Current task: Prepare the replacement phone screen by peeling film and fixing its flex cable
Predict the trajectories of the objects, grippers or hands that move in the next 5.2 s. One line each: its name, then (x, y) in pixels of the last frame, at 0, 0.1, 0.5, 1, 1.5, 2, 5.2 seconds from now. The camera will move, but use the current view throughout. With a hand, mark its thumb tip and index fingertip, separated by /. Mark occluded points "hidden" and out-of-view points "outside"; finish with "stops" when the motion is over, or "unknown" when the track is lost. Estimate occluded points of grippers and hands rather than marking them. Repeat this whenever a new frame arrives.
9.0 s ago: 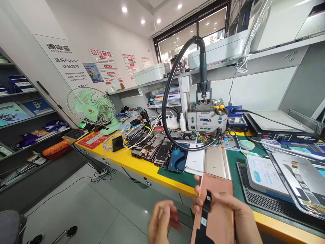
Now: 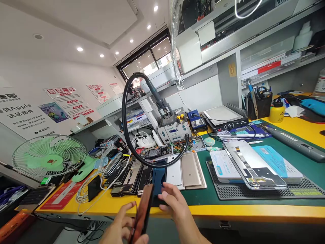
right hand: (164, 188)/(162, 185) (168, 191)/(166, 188) (179, 196)/(177, 197) (181, 202)/(180, 203) (181, 202)/(181, 205) (184, 206)/(182, 206) (151, 204)/(154, 198)

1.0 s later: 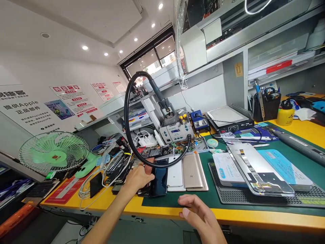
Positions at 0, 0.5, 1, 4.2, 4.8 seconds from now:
right hand: (181, 205)/(180, 206) (182, 205)/(181, 208) (184, 209)/(182, 209) (151, 204)/(154, 198) (145, 193)/(148, 186)

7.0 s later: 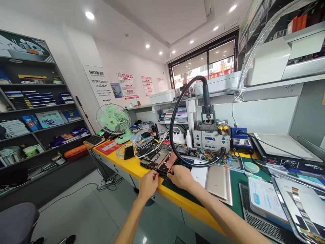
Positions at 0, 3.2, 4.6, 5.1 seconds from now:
right hand: (170, 176)/(172, 172) (302, 192)/(302, 192) (322, 166)/(310, 164) outside/(313, 162)

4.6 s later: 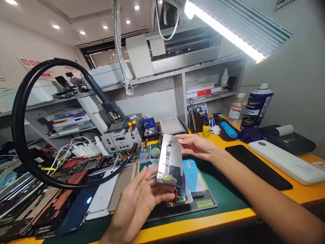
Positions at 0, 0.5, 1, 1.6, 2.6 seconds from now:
left hand: (149, 165)/(168, 166) (159, 155)/(179, 166) (167, 167)/(163, 151) (165, 169)/(159, 152) (168, 162)/(161, 156)
right hand: (176, 137)/(173, 138) (177, 137)/(173, 136) (183, 128)/(176, 137) (178, 140)/(176, 140) (179, 131)/(172, 139)

